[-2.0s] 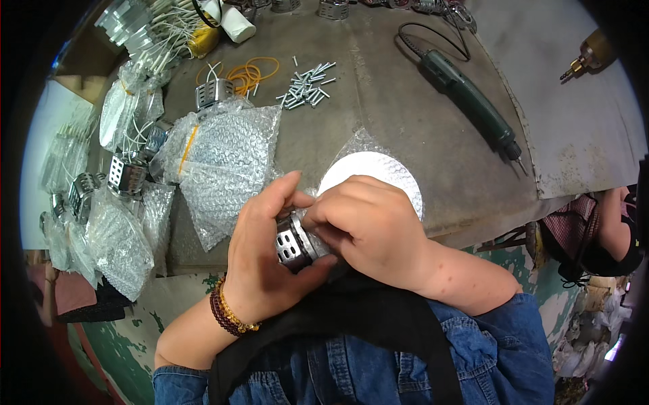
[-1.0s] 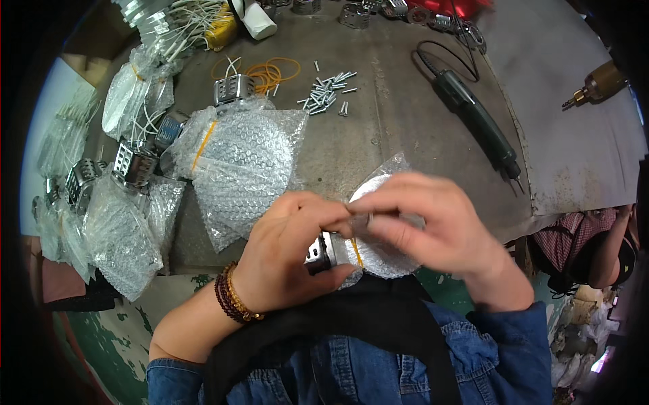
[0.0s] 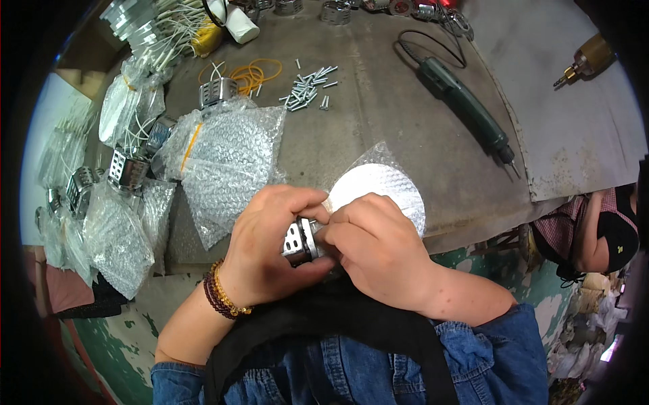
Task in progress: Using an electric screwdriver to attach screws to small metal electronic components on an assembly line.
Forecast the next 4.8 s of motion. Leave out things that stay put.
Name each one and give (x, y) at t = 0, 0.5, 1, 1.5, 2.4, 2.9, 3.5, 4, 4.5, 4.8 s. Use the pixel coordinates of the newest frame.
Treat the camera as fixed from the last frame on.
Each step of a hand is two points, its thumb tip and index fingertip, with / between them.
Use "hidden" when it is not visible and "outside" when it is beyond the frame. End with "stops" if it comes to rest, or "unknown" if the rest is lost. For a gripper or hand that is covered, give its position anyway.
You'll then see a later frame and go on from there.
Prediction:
dark green electric screwdriver: (467, 108) (466, 103) (488, 207) (446, 209) (443, 213) (443, 217) (444, 199) (443, 200) (437, 199) (434, 201)
bubble-wrapped round heating plate with cover: (367, 208) (370, 221) (363, 221) (359, 217) (361, 218) (361, 217) (359, 222) stops
left hand: (320, 256)/(323, 199) (326, 256)/(324, 241) (325, 255)/(325, 240) (326, 257)/(323, 237) (334, 254)/(329, 225) (334, 255)/(327, 223) (334, 257)/(321, 214) (335, 258)/(320, 211) (334, 257)/(326, 206) (332, 255)/(327, 206)
right hand: (337, 248)/(329, 239) (467, 126)/(482, 101) (541, 200)/(513, 143) (489, 196)/(476, 162) (486, 209)/(476, 172) (484, 226)/(475, 174) (483, 198)/(477, 157) (483, 201)/(477, 160) (476, 206)/(474, 164) (473, 211)/(471, 163)

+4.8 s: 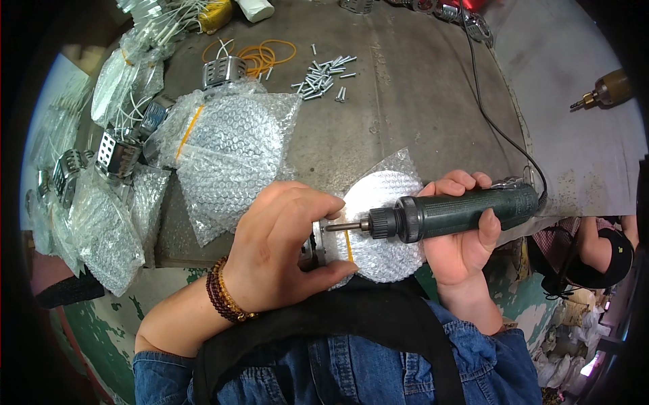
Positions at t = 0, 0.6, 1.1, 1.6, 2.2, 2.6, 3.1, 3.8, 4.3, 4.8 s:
dark green electric screwdriver: (453, 213) (552, 179) (500, 155) stops
bubble-wrapped round heating plate with cover: (373, 229) (342, 243) (334, 244) (213, 186) (180, 162) (188, 159) (204, 161) stops
bubble-wrapped round heating plate with wire leads: (116, 87) (116, 87) (116, 87) (116, 87) (116, 87) (116, 87) (113, 84) (125, 84) (128, 82) (166, 4)
left hand: (339, 259)/(342, 209) (315, 332)/(301, 294) outside/(148, 401) outside unknown
right hand: (488, 226)/(490, 177) (540, 177)/(531, 134) (381, 256)/(362, 180) (234, 136)/(282, 38) (197, 118)/(196, 47) (197, 130)/(193, 61) (109, 82)/(131, 40) (151, 116)/(122, 73) (163, 77)/(133, 59) unknown

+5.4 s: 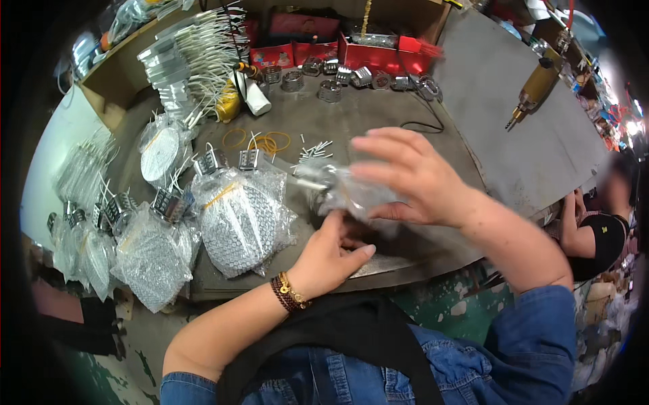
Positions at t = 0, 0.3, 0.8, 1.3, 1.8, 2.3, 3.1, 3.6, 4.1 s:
bubble-wrapped round heating plate with wire leads: (355, 190) (344, 188) (362, 220) (390, 251) (400, 240) (399, 242) (405, 239) (388, 233) (391, 245)
left hand: (372, 252)/(358, 209) (366, 284)/(373, 254) (327, 257)/(327, 219) (365, 256)/(360, 244) (384, 231)/(379, 226) (362, 257)/(382, 245) (378, 247)/(376, 238) (364, 242)/(365, 220) (362, 258)/(368, 220)
right hand: (376, 214)/(353, 184) (353, 229)/(333, 173) (350, 258)/(331, 212) (394, 291)/(379, 245) (402, 255)/(405, 250) (404, 233)/(412, 232) (407, 270)/(397, 249) (411, 262)/(401, 225) (432, 95)/(431, 90)

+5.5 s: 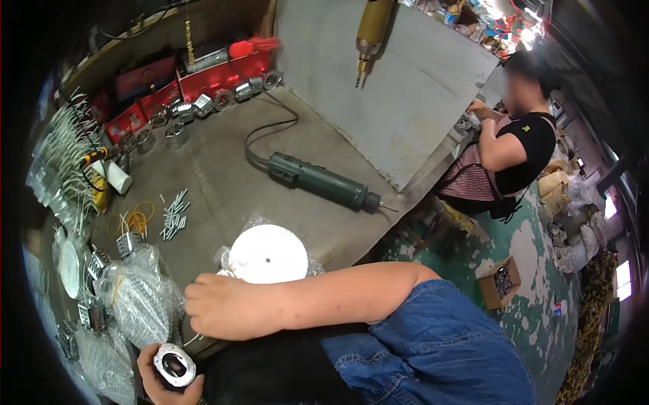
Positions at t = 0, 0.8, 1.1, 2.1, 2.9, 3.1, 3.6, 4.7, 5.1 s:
bubble-wrapped round heating plate with wire leads: (264, 259) (255, 271) (259, 272) (257, 271) (256, 278) (260, 276) (262, 263) (252, 285) (253, 279)
perforated metal terminal cover: (174, 367) (180, 346) (202, 334) (215, 315) (224, 311) (233, 309) (235, 311) (219, 315) (219, 316)
small silver screw: hidden hidden hidden hidden (197, 194) (200, 199) (237, 282) hidden hidden
left hand: (191, 376)/(147, 340) (220, 367)/(155, 317) (242, 349)/(183, 312) (225, 330)/(216, 320) (231, 338)/(209, 316) (244, 314)/(229, 293) (261, 318)/(226, 278) (240, 319)/(212, 271) (245, 317)/(221, 281)
right hand: (213, 329)/(217, 322) (227, 326)/(215, 321) (228, 324)/(226, 317) (243, 320)/(203, 296) (202, 193)/(198, 186) (207, 199)/(205, 195) (258, 284)/(249, 280) (229, 261)/(223, 254) (198, 212)/(194, 208)

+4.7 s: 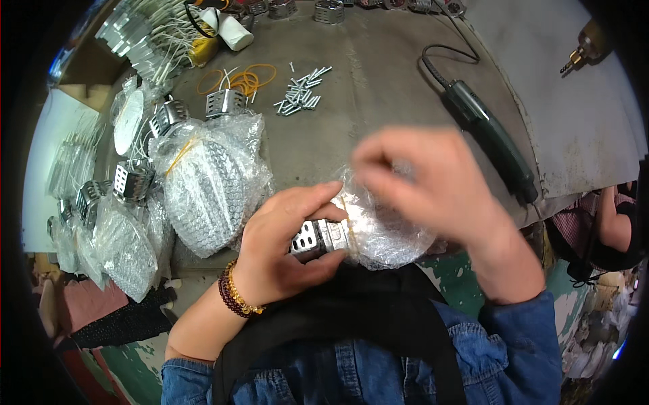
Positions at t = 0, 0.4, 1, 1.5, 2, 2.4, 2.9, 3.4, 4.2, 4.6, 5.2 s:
dark green electric screwdriver: (494, 139) (494, 139) (494, 139) (494, 139) (496, 133) (520, 195) (465, 207) (464, 212) (461, 210) (464, 197) (457, 196)
bubble-wrapped round heating plate with wire leads: (379, 223) (386, 217) (385, 205) (386, 204) (386, 217) (380, 216) stops
small silver screw: hidden (315, 99) (341, 234) (335, 245) (335, 244) (335, 243) (336, 243) (340, 245) (335, 242) hidden hidden
left hand: (328, 249)/(328, 180) (336, 251)/(336, 199) (339, 260)/(340, 199) (338, 256)/(337, 198) (336, 250)/(339, 236) (339, 250)/(336, 235) (339, 253)/(339, 235) (340, 251)/(338, 234) (342, 249)/(336, 205) (343, 255)/(327, 189) (339, 254)/(325, 187)
right hand: (360, 178)/(356, 165) (326, 101)/(322, 94) (361, 249)/(350, 228) (350, 251)/(348, 245) (487, 145)/(503, 119) (580, 181)/(550, 135) (511, 194)/(497, 161) (513, 207)/(497, 165) (507, 206)/(495, 166) (508, 193)/(497, 155) (502, 193)/(491, 155)

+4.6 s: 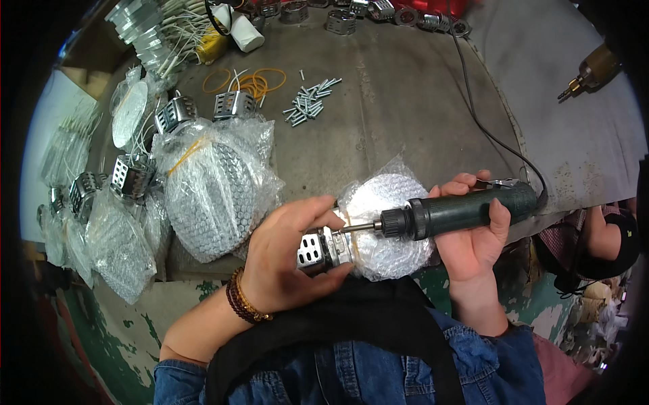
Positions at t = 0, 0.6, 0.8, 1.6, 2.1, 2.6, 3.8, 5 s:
dark green electric screwdriver: (460, 212) (455, 211) (463, 207) (475, 129) stops
bubble-wrapped round heating plate with wire leads: (380, 227) (378, 227) (382, 227) (403, 265) (366, 230) (374, 206) (392, 236) (376, 221)
perforated metal terminal cover: (312, 252) (311, 252) (316, 255) (320, 272) (298, 251) (306, 247) (321, 262) (316, 263)
small silver screw: hidden hidden hidden (334, 82) (341, 209) (327, 222) hidden hidden
small silver screw: hidden hidden hidden hidden hidden hidden (328, 93) (347, 258)
left hand: (342, 264)/(332, 201) (337, 263)/(330, 199) (334, 269)/(342, 208) (315, 250)/(318, 250) (277, 253)/(294, 238) (335, 268)/(316, 196) (341, 283)/(357, 215) (336, 269)/(334, 253)
right hand: (498, 207)/(488, 172) (492, 207)/(483, 172) (503, 197)/(488, 165) (345, 83)/(344, 75) (356, 209)/(350, 198) (347, 228)/(338, 220) (334, 100)/(337, 92) (379, 246)/(377, 228)

